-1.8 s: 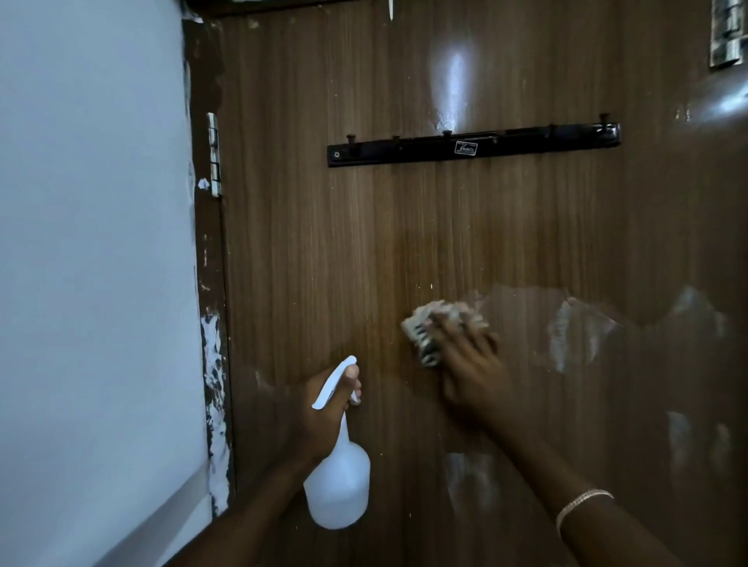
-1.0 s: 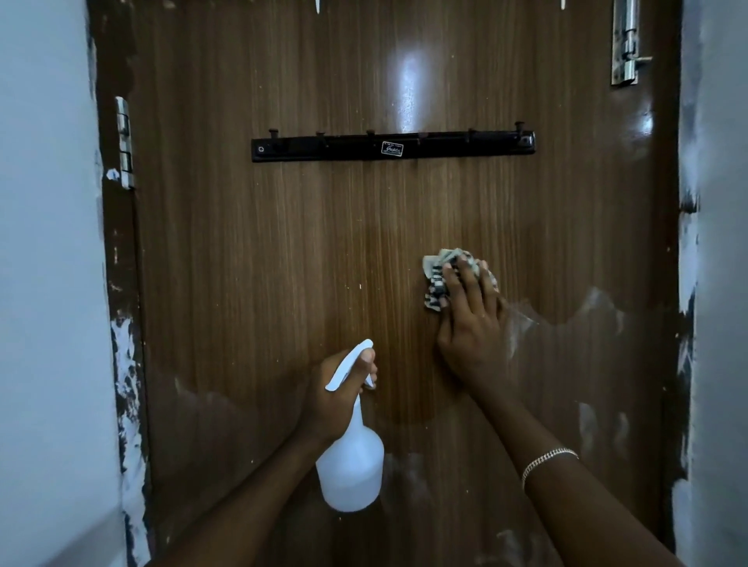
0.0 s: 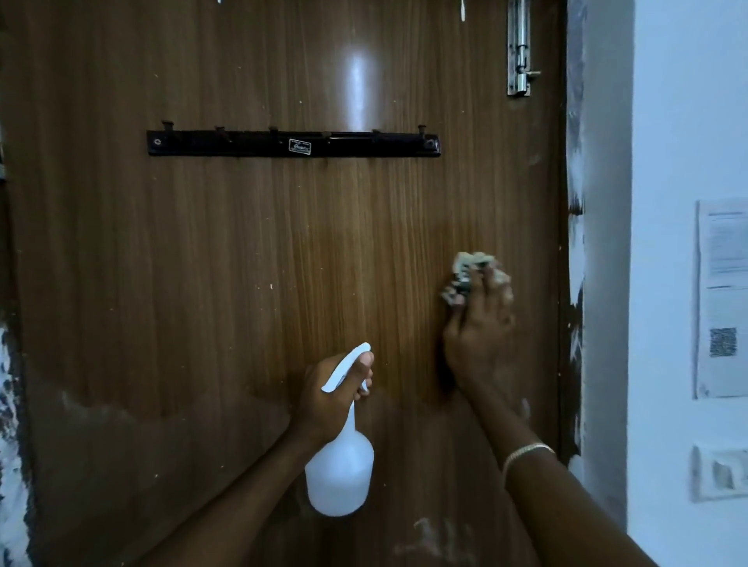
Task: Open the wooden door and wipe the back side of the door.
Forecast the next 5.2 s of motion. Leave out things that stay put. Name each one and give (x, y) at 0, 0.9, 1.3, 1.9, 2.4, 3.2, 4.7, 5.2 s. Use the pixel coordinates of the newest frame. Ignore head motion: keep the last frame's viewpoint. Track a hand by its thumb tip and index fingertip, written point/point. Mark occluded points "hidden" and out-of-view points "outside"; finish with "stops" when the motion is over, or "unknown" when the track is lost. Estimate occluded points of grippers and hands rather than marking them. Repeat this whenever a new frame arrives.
white plastic spray bottle: (341, 449) (427, 495) outside outside outside outside outside outside
black and white checked cloth: (472, 276) (547, 379) (540, 371) (483, 463) (465, 459) (345, 380) (127, 415) (101, 341)
left hand: (362, 356)/(368, 371) (431, 399)/(432, 411) (500, 492)/(476, 468) (453, 524)/(425, 509) (392, 524)/(366, 528) (308, 505)/(288, 492) (96, 532)/(84, 518) (37, 549)/(28, 546)
right hand: (460, 303)/(475, 272) (544, 408)/(547, 371) (538, 396)/(541, 361) (491, 503)/(473, 460) (471, 501)/(455, 460) (333, 427)/(331, 382) (133, 464)/(112, 428) (70, 385)/(90, 337)

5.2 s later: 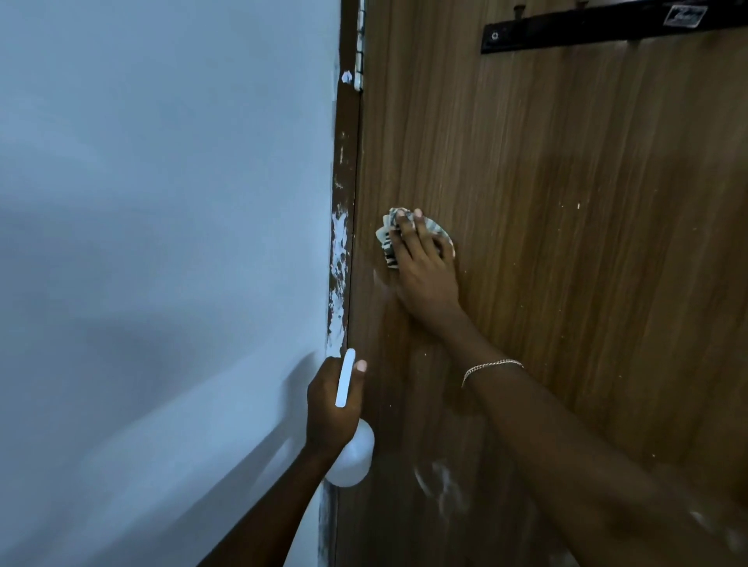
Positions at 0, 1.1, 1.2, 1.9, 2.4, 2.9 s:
white plastic spray bottle: (355, 444) (323, 501) (325, 504) (352, 557) hidden hidden
black and white checked cloth: (409, 235) (404, 362) (387, 340) (407, 434) (514, 399) (511, 408)
left hand: (365, 372)/(353, 368) (329, 417)/(329, 420) (331, 423)/(332, 425) (376, 480)/(368, 465) unknown
right hand: (389, 265)/(399, 231) (411, 389)/(395, 358) (388, 372)/(380, 337) (417, 461)/(400, 433) (503, 432)/(508, 390) (502, 445)/(507, 404)

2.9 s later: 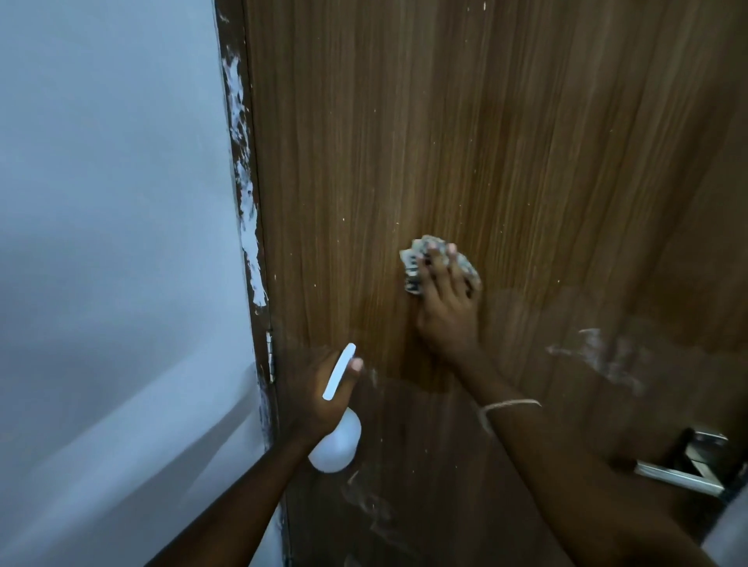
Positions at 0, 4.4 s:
black and white checked cloth: (432, 262) (706, 465)
right hand: (425, 300)/(428, 259) (696, 475)/(692, 469)

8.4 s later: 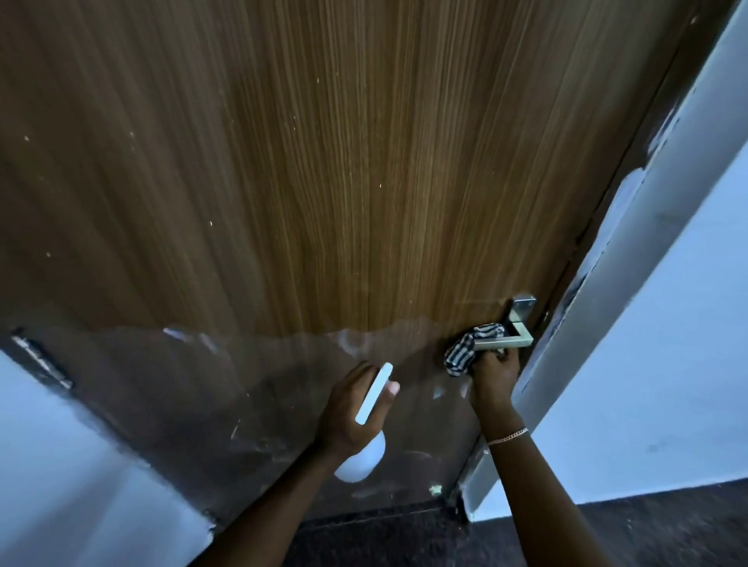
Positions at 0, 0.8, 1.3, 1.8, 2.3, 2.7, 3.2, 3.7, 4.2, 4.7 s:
white plastic spray bottle: (365, 451) (354, 475) (310, 483) (283, 499) (251, 503) (204, 520) (155, 531) (131, 524) (129, 549) (136, 560)
black and white checked cloth: (470, 347) (379, 362) (373, 352) (359, 343) (309, 329) (216, 326) (112, 339) (13, 316) (92, 375) (115, 422)
left hand: (394, 382)/(388, 386) (367, 426)/(360, 415) (312, 436)/(304, 420) (279, 452)/(272, 443) (243, 454)/(229, 447) (185, 479)/(173, 453) (125, 482)/(129, 472) (93, 475)/(106, 470) (90, 502)/(103, 502) (103, 508)/(116, 513)
right hand: (480, 353)/(487, 328) (381, 384)/(377, 361) (370, 367)/(375, 348) (362, 358)/(360, 335) (304, 344)/(311, 312) (234, 337)/(216, 312) (135, 353)/(105, 323) (67, 337)/(24, 305) (133, 386)/(109, 366) (148, 434)/(129, 407)

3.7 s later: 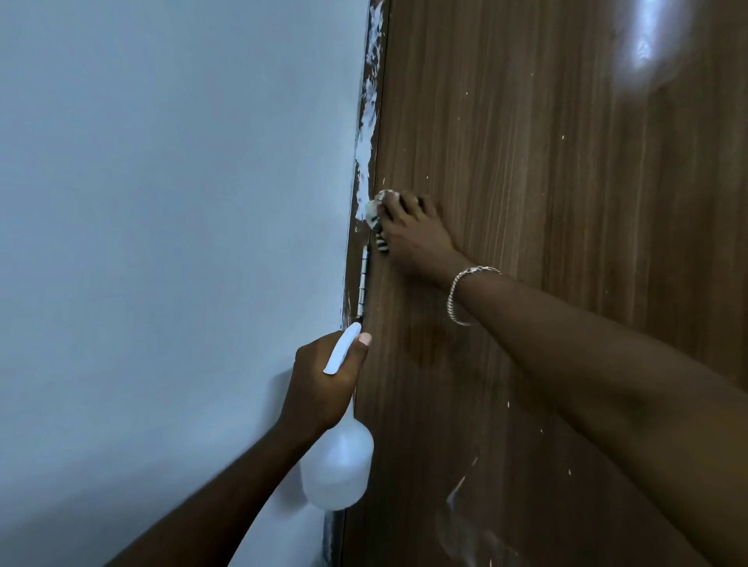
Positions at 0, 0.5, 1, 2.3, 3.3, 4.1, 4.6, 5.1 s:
white plastic spray bottle: (340, 442) (322, 472) (318, 496) outside outside outside outside outside
black and white checked cloth: (382, 215) (385, 296) (369, 360) (555, 404) (657, 408) outside outside outside
left hand: (359, 335)/(360, 358) (342, 359)/(339, 388) (344, 378)/(341, 408) (459, 505)/(451, 501) (491, 490)/(484, 492) (606, 515)/(586, 500) outside outside
right hand: (393, 251)/(389, 216) (403, 327)/(396, 300) (387, 387)/(380, 365) (568, 451)/(556, 388) (672, 458)/(667, 393) outside outside outside

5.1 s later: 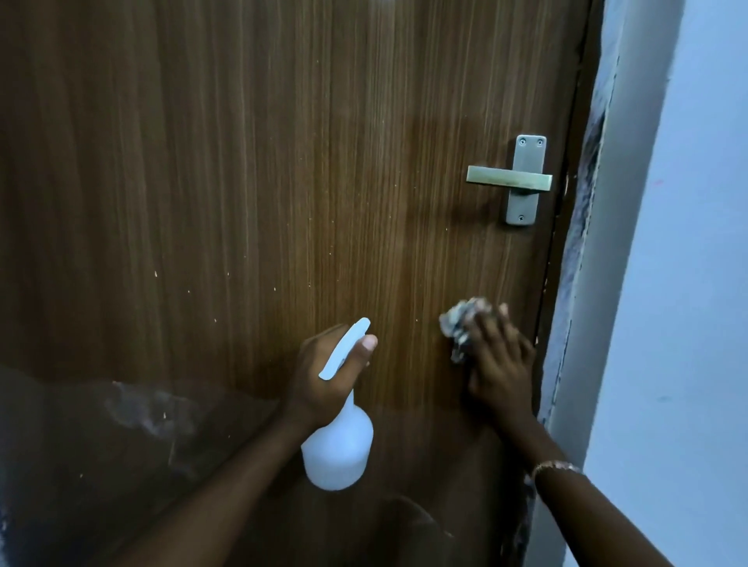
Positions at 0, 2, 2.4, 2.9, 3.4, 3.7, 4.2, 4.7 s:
white plastic spray bottle: (340, 426) outside outside outside outside outside outside outside
black and white checked cloth: (466, 325) (372, 448) (302, 419) (238, 433) (158, 452) (183, 391) (163, 378) (51, 415)
left hand: (368, 335)/(367, 353) (385, 546)/(373, 540) (290, 495)/(282, 499) (189, 498)/(185, 499) (74, 518)/(79, 510) (38, 536)/(47, 515) outside/(4, 514) outside
right hand: (468, 353)/(474, 311) (391, 468)/(371, 433) (321, 446)/(305, 413) (243, 468)/(224, 444) (183, 479)/(157, 456) (194, 417)/(182, 376) (171, 411)/(164, 362) (76, 437)/(65, 418)

